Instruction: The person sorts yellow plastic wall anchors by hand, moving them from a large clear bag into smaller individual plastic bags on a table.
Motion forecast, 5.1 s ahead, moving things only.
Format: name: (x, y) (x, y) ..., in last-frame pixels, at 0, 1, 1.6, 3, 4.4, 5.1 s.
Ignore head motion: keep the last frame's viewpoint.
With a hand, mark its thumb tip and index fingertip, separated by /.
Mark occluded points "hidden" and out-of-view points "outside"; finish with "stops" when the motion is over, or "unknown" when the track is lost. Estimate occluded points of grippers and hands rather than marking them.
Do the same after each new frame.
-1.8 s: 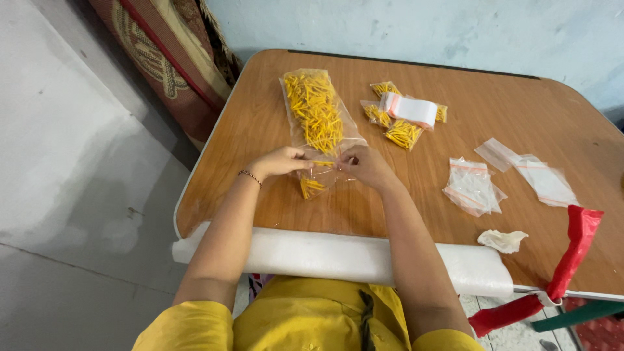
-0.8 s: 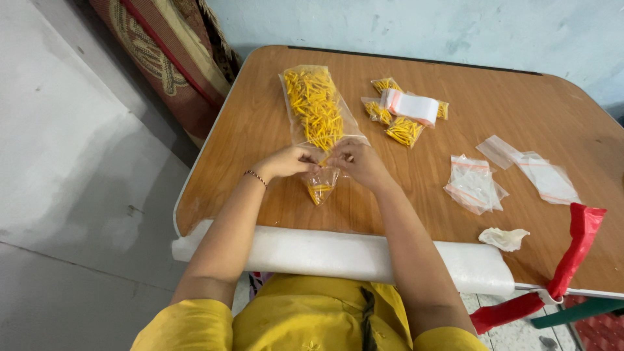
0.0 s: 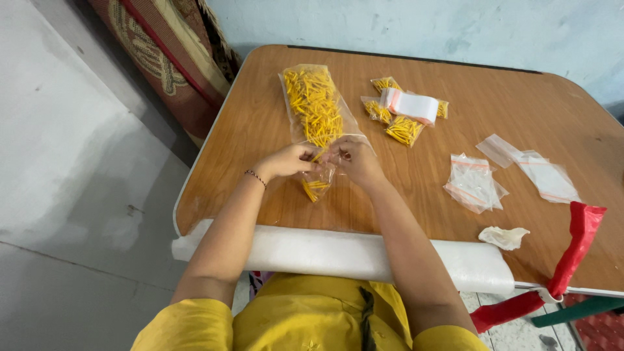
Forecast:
small clear zip bag with yellow anchors: (318, 179) (327, 137) (333, 130) (311, 127) (297, 115) (286, 113)
left hand: (322, 169)/(321, 164) (321, 148)/(320, 130) (324, 154)/(323, 142) (326, 144)/(321, 133) (305, 130)/(299, 125) (304, 131)/(294, 126)
right hand: (328, 158)/(333, 156) (338, 137)/(339, 137) (350, 129)/(347, 126) (337, 140)/(338, 132) (345, 147)/(343, 153) (335, 178)/(331, 158)

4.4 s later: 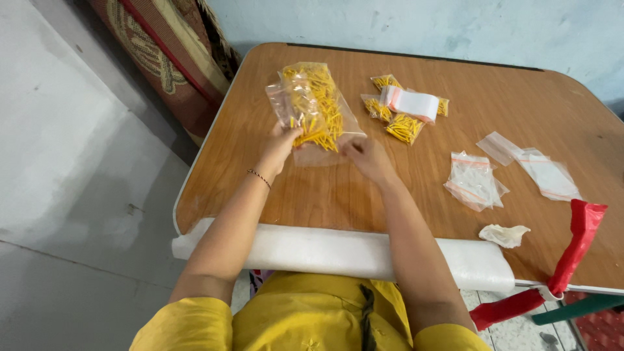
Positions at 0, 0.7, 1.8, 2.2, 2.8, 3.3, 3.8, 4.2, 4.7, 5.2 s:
small clear zip bag with yellow anchors: (296, 113) (285, 111) (286, 112) (286, 112) (288, 111) (289, 109) (292, 108) (308, 120) (312, 133) (321, 141)
yellow wall anchor: hidden hidden hidden hidden hidden (331, 154) (338, 157) (340, 134) (339, 130) (334, 133)
left hand: (305, 128)/(299, 123) (303, 129)/(294, 125) (303, 124)/(295, 122) (302, 125)/(294, 121) (304, 127)/(295, 122) (304, 127)/(296, 123) (301, 130)/(297, 122) (299, 132)/(303, 123) (298, 140)/(306, 128) (295, 138)/(310, 132)
right hand: (344, 145)/(343, 151) (335, 177)/(331, 156) (312, 171)/(320, 150) (332, 159)/(328, 151) (334, 156)/(339, 149) (336, 156)/(337, 154) (345, 162)/(346, 159) (345, 141)/(346, 137) (348, 135)/(348, 132) (345, 142)/(347, 137)

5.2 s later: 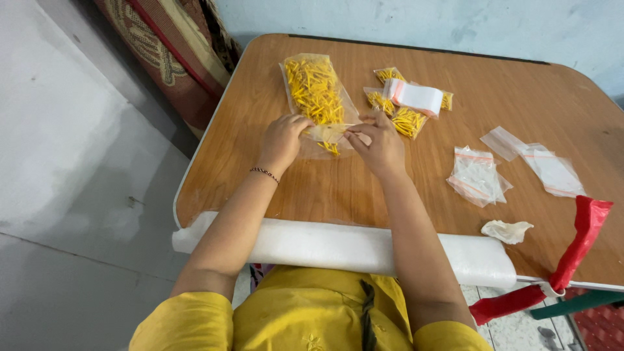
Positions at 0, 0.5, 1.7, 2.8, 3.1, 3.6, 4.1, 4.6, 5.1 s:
left hand: (297, 132)/(313, 126) (313, 133)/(306, 106) (318, 128)/(316, 124) (325, 132)/(321, 127) (324, 132)/(320, 129) (322, 128)/(318, 126) stops
right hand: (348, 136)/(350, 131) (357, 147)/(358, 153) (349, 135)/(351, 129) (335, 137)/(339, 140) (331, 142)/(337, 143) (332, 141)/(334, 137) (333, 142)/(335, 142) (332, 144)/(334, 145) (333, 151)/(328, 147)

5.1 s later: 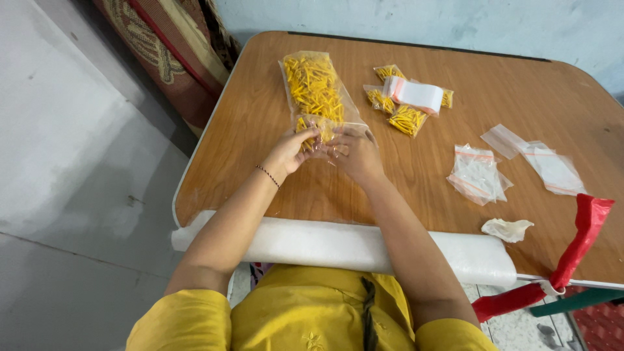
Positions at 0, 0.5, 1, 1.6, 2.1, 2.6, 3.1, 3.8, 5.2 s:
small clear zip bag with yellow anchors: (319, 136) (324, 140) (323, 138) (319, 140) (320, 150) (306, 163) (308, 170) (308, 167) (307, 163)
left hand: (320, 130)/(314, 127) (327, 133)/(323, 130) (320, 124)/(319, 128) (310, 130)/(298, 119) (338, 180)/(337, 122) (325, 135)/(319, 120) (322, 126)/(327, 121) (335, 158)/(325, 135) (330, 164)/(321, 130)
right hand: (332, 150)/(327, 146) (333, 140)/(337, 141) (340, 133)/(337, 124) (339, 131)/(337, 131) (323, 151)/(319, 143) (335, 137)/(335, 135) (335, 153)/(331, 145) (338, 140)/(338, 140) (342, 154)/(345, 155)

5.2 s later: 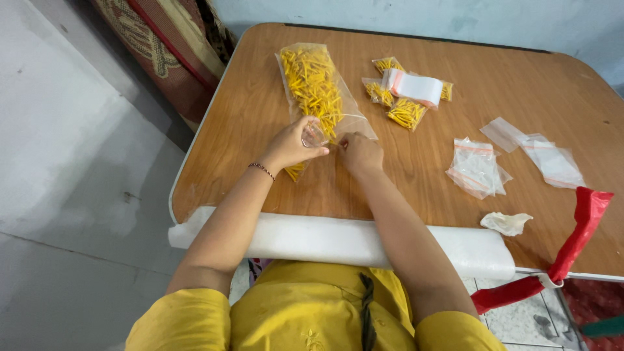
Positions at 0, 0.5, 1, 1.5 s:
left hand: (328, 157)/(318, 122) (329, 157)/(320, 121) (333, 168)/(333, 127) (329, 159)/(330, 124)
right hand: (340, 147)/(343, 148) (350, 149)/(354, 149) (336, 148)/(335, 143) (335, 137)/(334, 131)

